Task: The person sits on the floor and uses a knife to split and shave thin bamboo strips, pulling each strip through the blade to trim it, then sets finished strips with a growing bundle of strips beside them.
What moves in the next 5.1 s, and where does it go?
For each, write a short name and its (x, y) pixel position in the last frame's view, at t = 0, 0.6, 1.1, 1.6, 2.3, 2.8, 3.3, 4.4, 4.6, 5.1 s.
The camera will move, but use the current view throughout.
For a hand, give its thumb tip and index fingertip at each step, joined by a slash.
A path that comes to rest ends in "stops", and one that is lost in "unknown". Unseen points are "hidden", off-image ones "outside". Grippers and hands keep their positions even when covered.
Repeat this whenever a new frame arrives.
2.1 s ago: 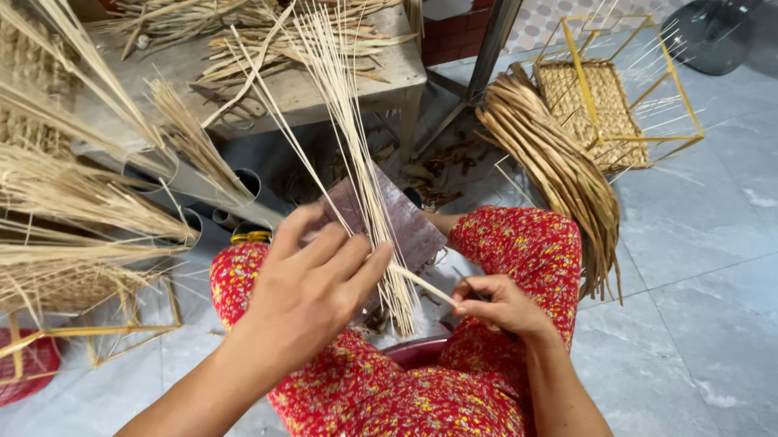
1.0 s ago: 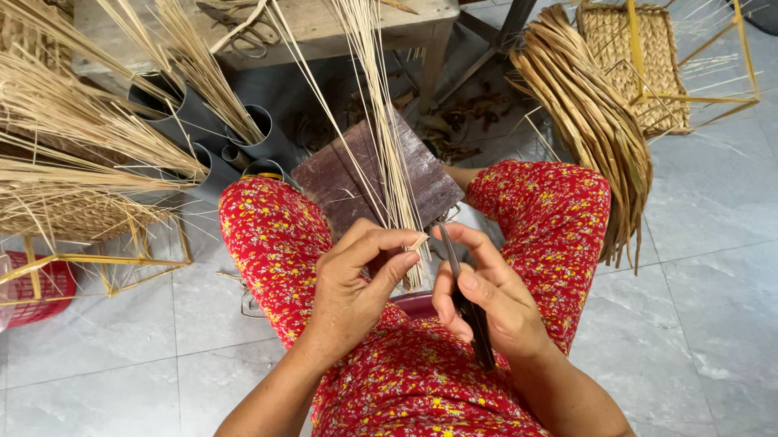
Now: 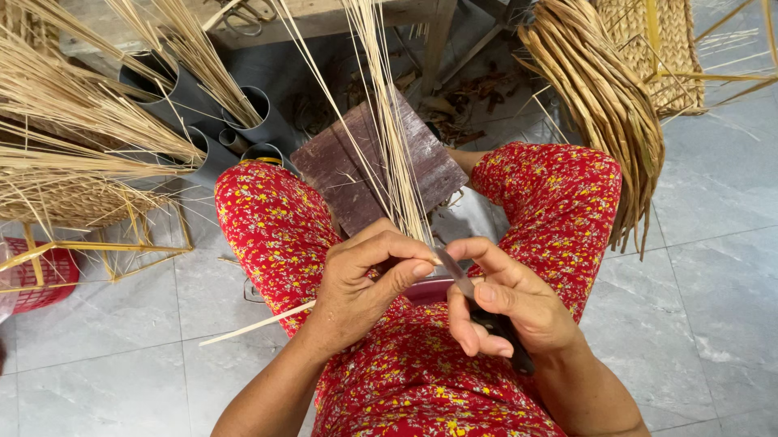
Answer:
left hand: (428, 266)/(430, 257) (430, 274)/(432, 265) (433, 276)/(435, 266) (438, 277)/(442, 267) (438, 275)/(440, 266) (438, 274)/(437, 267) (441, 278)/(443, 268) (441, 277)/(441, 270) stops
right hand: (484, 284)/(447, 256) (487, 286)/(452, 273) (491, 288)/(459, 274) (493, 288)/(464, 277) (494, 286)/(465, 277) (492, 285)/(466, 278) (496, 286)/(469, 279) (496, 289)/(469, 277) stops

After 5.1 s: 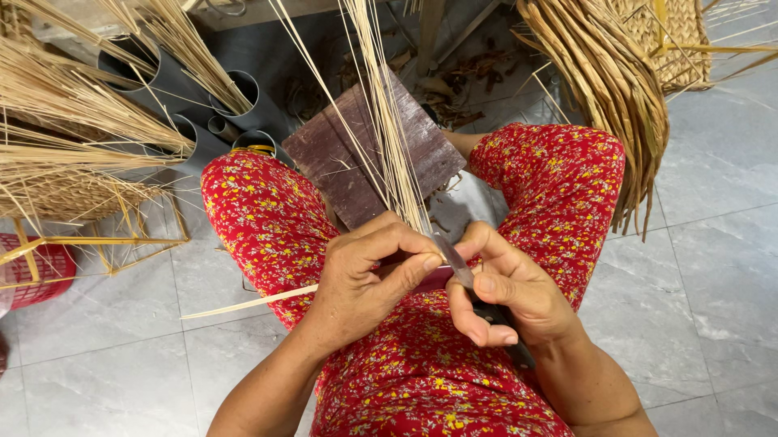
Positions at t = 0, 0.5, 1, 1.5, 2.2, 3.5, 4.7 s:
long flat bamboo strip: (311, 289) (312, 291) (312, 295) (312, 306) (303, 314) (318, 292) (322, 292)
left hand: (433, 260)/(433, 255) (432, 260)/(430, 253) (436, 260)/(434, 251) (439, 257)/(437, 250) (435, 254)/(432, 247) (446, 265)/(441, 260) (447, 272)/(437, 268)
right hand: (485, 274)/(462, 260) (483, 274)/(460, 261) (483, 270)/(464, 265) (483, 265)/(467, 260) (482, 256)/(464, 252) (488, 264)/(474, 263) (479, 259)/(468, 262)

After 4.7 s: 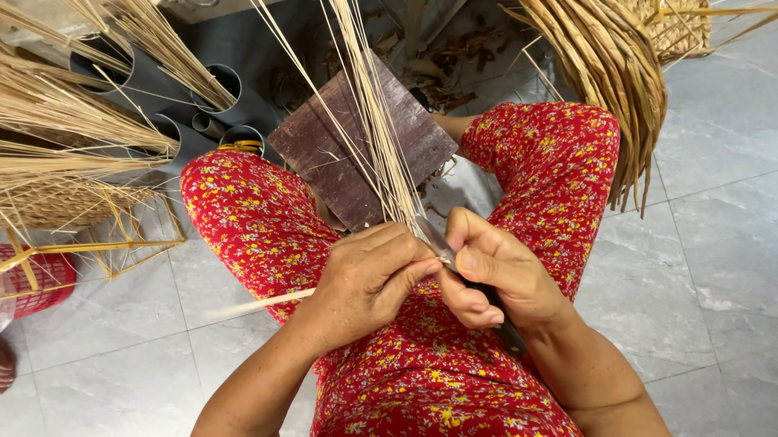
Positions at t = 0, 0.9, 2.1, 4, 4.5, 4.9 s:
long flat bamboo strip: (310, 293) (308, 290) (292, 298) (300, 311) (292, 302) (290, 311)
left hand: (436, 265)/(426, 261) (436, 270)/(435, 261) (428, 264)/(429, 255) (392, 418)/(397, 411) (384, 391)/(393, 382) (390, 396)/(397, 387)
right hand: (469, 250)/(458, 252) (485, 250)/(464, 255) (476, 244)/(458, 243) (527, 401)/(507, 391) unknown

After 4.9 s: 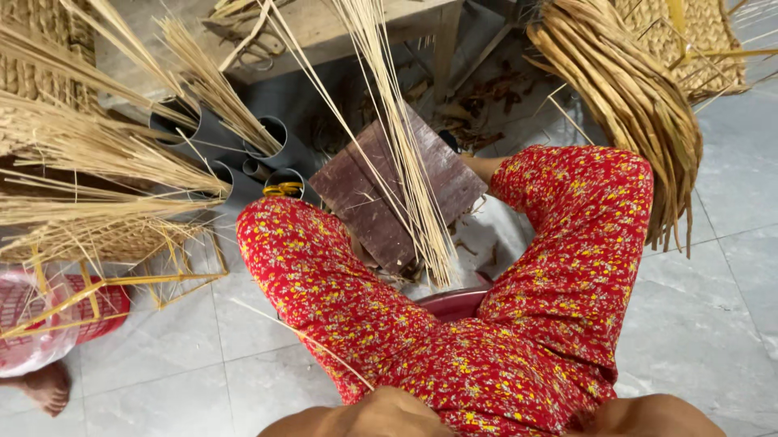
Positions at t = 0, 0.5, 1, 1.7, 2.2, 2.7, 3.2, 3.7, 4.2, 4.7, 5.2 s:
black-handled knife: hidden (648, 263) (572, 320) (596, 225) (535, 255) (536, 239) (524, 249) (524, 259) (502, 236) (630, 262) (772, 292)
long flat bamboo strip: (334, 356) (411, 310) (459, 247) (440, 222) (514, 193) (471, 201) (478, 192) (463, 191) (460, 184) (397, 196) (326, 94)
left hand: outside (405, 316)/(404, 311) (431, 260)/(429, 257) (427, 224)/(426, 227) (459, 208)/(456, 214) (456, 204)/(455, 213) (458, 201)/(458, 204) (460, 197)/(463, 199) (461, 191)/(456, 189) (361, 114)/(376, 120) (328, 112)/(343, 113)

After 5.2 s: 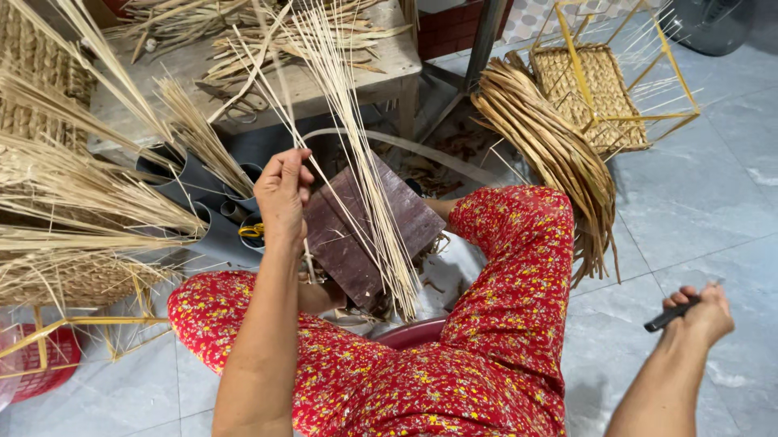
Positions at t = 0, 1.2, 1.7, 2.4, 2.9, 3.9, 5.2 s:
black-handled knife: (681, 307) (457, 263) (459, 265) (420, 303) (425, 289) (526, 247) (722, 337)
long flat bamboo strip: (295, 140) (502, 128) (529, 128) (422, 144) (414, 158) (364, 142) (358, 164)
left hand: (297, 154)/(310, 155) (407, 225)/(419, 227) (412, 232)/(425, 236) (418, 164)/(424, 160) (401, 220)/(408, 221) (386, 188)/(388, 186) (382, 185)/(376, 184)
right hand: (714, 280)/(719, 272) (454, 227)/(428, 205) (453, 232)/(425, 210) (386, 277)/(369, 271) (406, 263)/(388, 259) (547, 216)/(520, 205) (711, 292)/(731, 290)

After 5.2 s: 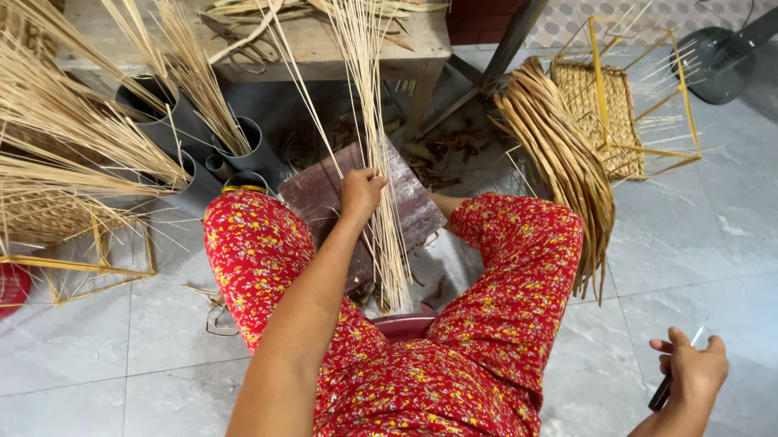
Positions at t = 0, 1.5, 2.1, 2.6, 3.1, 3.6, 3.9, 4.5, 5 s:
black-handled knife: (677, 368) (478, 286) (475, 342) (472, 345) (471, 345) (469, 346) (467, 347) (459, 344) (464, 338)
thin curved bamboo strand: hidden (183, 294) (219, 341) (223, 344) (225, 345) (225, 349) (226, 350) (228, 348) (244, 349)
left hand: (390, 172)/(383, 169) (430, 299)/(438, 265) (440, 300)/(452, 278) (443, 303)/(453, 282) (444, 301)/(455, 278) (439, 305)/(453, 278) (438, 304)/(453, 279) (435, 296)/(439, 284) (439, 298)/(442, 284)
right hand: (676, 326)/(693, 327) (448, 281)/(442, 275) (486, 319)/(465, 271) (483, 323)/(464, 279) (482, 323)/(465, 280) (477, 323)/(463, 280) (475, 321)/(459, 283) (465, 315)/(445, 278) (476, 309)/(456, 276)

